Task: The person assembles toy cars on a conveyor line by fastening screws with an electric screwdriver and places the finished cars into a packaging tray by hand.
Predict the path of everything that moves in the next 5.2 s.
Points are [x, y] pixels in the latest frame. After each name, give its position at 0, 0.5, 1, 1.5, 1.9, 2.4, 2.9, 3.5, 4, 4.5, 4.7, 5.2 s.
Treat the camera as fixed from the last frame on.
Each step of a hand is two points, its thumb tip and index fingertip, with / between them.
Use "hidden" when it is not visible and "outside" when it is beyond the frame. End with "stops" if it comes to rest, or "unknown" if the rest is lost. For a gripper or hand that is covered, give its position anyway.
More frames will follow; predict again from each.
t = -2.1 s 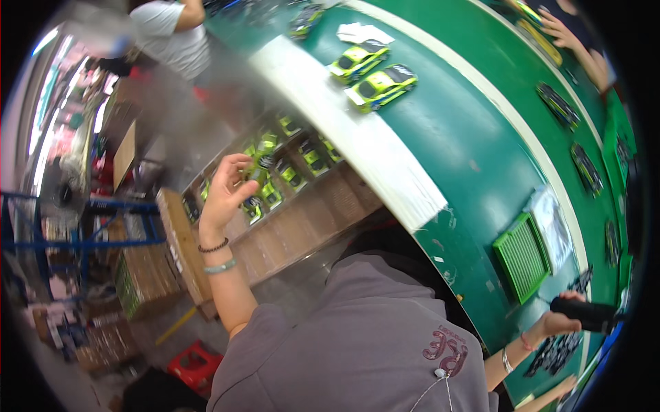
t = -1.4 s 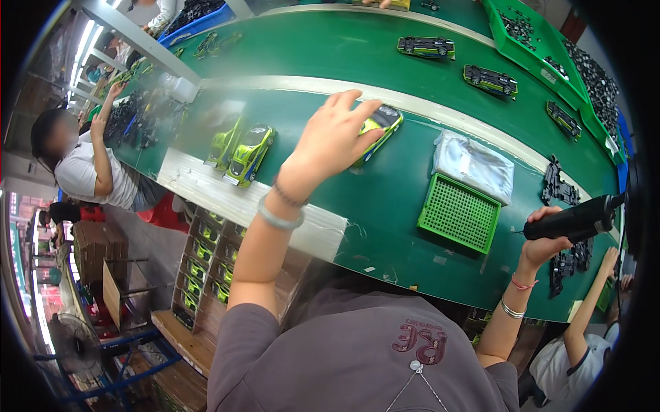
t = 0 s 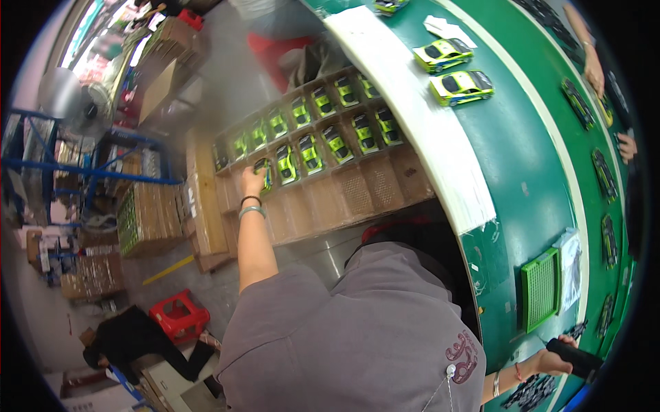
black electric screwdriver: [575, 359] [564, 368] [566, 365] [566, 364] [563, 382] [578, 352] [581, 340] hidden hidden [610, 314] hidden [590, 331]
lime green toy car: [604, 175] [604, 175] [601, 183] [583, 274] [572, 276] [573, 276] [573, 276] [572, 278] [573, 278] [572, 276] [573, 275] hidden
left hand: [264, 169]/[252, 168] [492, 82]/[497, 71] [591, 179]/[602, 172] [569, 263]/[586, 260] [556, 267]/[572, 268] stops
right hand: [568, 371]/[573, 339] [551, 381]/[560, 347] [555, 377]/[560, 341] [553, 376]/[559, 337] [545, 401]/[564, 352] [556, 376]/[571, 311] [563, 358]/[570, 302] unknown

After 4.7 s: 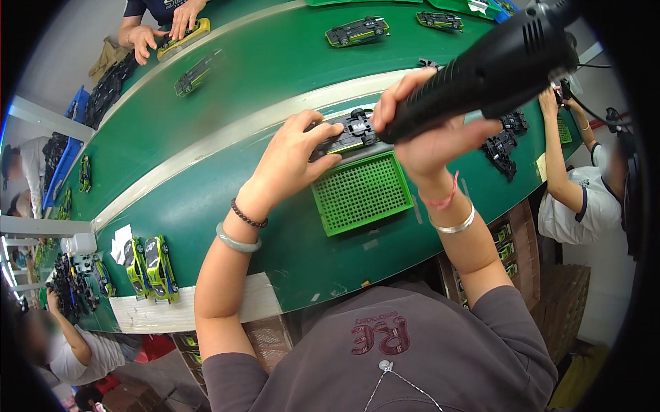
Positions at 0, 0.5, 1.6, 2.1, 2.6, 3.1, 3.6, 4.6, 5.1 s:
black electric screwdriver: [474, 80] [420, 103] [308, 48] [250, 58] [511, 53] [490, 112] [490, 114] [448, 85] [451, 121]
lime green toy car: [342, 134] hidden [329, 141] [336, 134] [288, 118] [198, 113] [233, 94] [229, 76] [307, 99]
right hand: [507, 135]/[395, 91] [451, 151]/[366, 124] [373, 101]/[289, 97] [302, 87]/[282, 115] [513, 121]/[398, 72] [496, 145]/[445, 121] [501, 148]/[449, 123] [449, 109]/[445, 120] [346, 129]/[344, 95]

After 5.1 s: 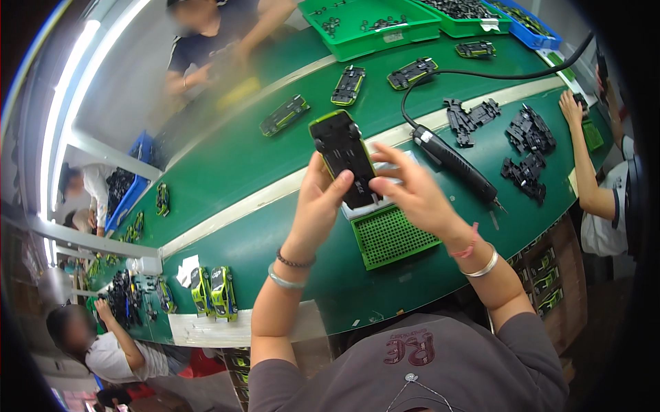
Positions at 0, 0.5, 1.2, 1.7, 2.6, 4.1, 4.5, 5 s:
black electric screwdriver: [454, 163] [454, 163] [454, 163] [454, 163] [445, 158] [494, 135] [507, 143] [446, 160]
lime green toy car: [344, 158] [356, 165] [328, 161] [320, 162] [231, 276] stops
lime green toy car: [349, 84] [349, 84] [349, 84] [349, 84] [349, 84] [382, 179] [384, 181] [379, 182]
left hand: [349, 170]/[343, 141] [354, 173]/[351, 150] [328, 161]/[321, 151] [317, 163]/[309, 152] [244, 273]/[220, 273] [364, 205]/[375, 175] [377, 203]/[385, 178] [379, 202]/[386, 177]
right hand: [377, 181]/[376, 149] [362, 175]/[360, 148] [361, 190]/[373, 141] [375, 202]/[381, 165] [446, 175]/[453, 146] [503, 167]/[467, 153] [529, 179]/[477, 153] [479, 200]/[405, 183]

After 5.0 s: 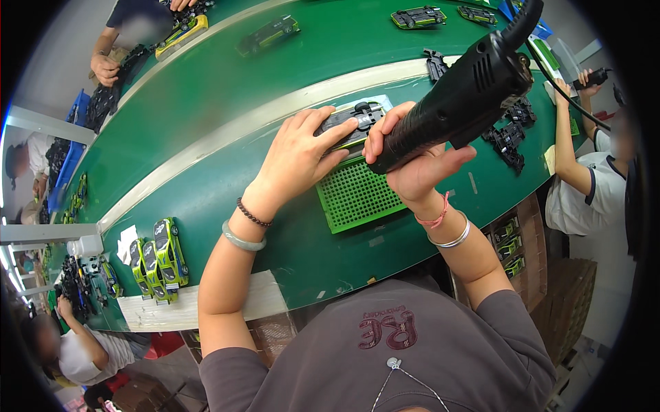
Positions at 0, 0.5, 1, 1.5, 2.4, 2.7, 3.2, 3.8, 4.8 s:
black electric screwdriver: [452, 105] [432, 103] [504, 68] [453, 47] [480, 83] [438, 100] [416, 100] [344, 39] [275, 60]
lime green toy car: [349, 126] [345, 125] [354, 123] [356, 122] [348, 127] [342, 125] [340, 126] [322, 143] [307, 138]
left hand: [343, 151]/[354, 121] [344, 151]/[354, 123] [345, 150]/[364, 123] [343, 152]/[364, 123] [343, 151]/[363, 123] [345, 151]/[362, 123] [343, 152]/[359, 123] [312, 162]/[305, 120] [308, 161]/[294, 131]
right hand: [484, 160]/[384, 129] [460, 157]/[373, 129] [540, 134]/[432, 68] [484, 86]/[397, 66] [514, 129]/[403, 87] [471, 148]/[373, 121] [441, 151]/[361, 127] [406, 88]/[295, 85] [318, 80]/[275, 96]

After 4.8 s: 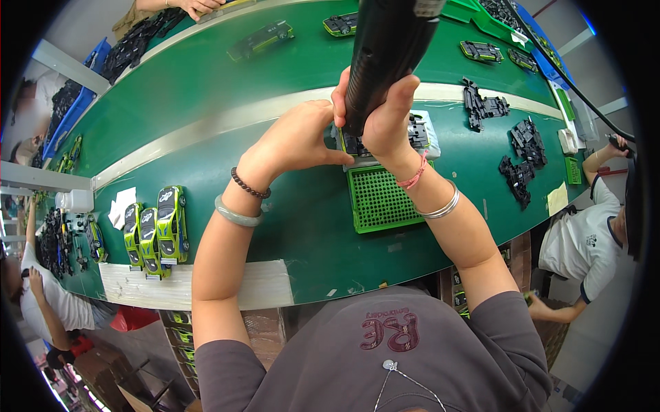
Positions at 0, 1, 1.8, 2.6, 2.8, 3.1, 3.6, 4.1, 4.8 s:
black electric screwdriver: [387, 54] [516, 141] [514, 140] [506, 116] [503, 114] [519, 120] [518, 137] stops
lime green toy car: [379, 136] [277, 74] [219, 76] [236, 382] [245, 405] [236, 385] hidden hidden hidden
lime green toy car: [261, 41] [261, 41] [261, 41] [261, 41] [261, 41] [261, 41] [261, 41] [295, 34] [396, 132]
left hand: [347, 159]/[338, 126] [293, 80]/[285, 62] [208, 96]/[200, 78] [202, 388]/[198, 393] [241, 403]/[249, 406] [224, 391]/[227, 396] [194, 184]/[187, 170] [295, 47]/[286, 29] [381, 153]/[389, 127]
right hand: [418, 87]/[342, 86] [525, 174]/[481, 140] [519, 168]/[481, 138] [525, 138]/[484, 108] [524, 133]/[485, 104] [537, 137]/[495, 111] [529, 169]/[490, 136] [524, 175]/[481, 145] [523, 176]/[480, 143]

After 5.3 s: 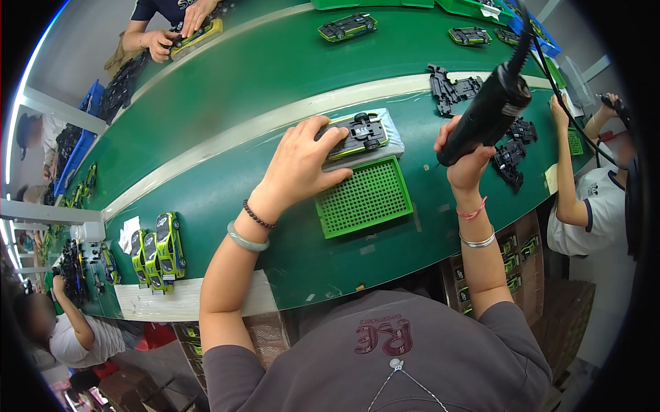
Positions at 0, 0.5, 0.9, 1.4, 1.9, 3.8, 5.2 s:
black electric screwdriver: [485, 115] [475, 143] [464, 138] [455, 132] [474, 66] [478, 148] [483, 154]
left hand: [346, 172]/[345, 133] [343, 169]/[344, 132] [343, 170]/[344, 131] [342, 169]/[342, 130] [335, 162]/[348, 133] unknown
right hand: [499, 158]/[449, 128] [501, 195]/[413, 152] [489, 190]/[407, 150] [464, 188]/[393, 150] [508, 111]/[410, 73] [501, 196]/[423, 153] [509, 203]/[433, 149]

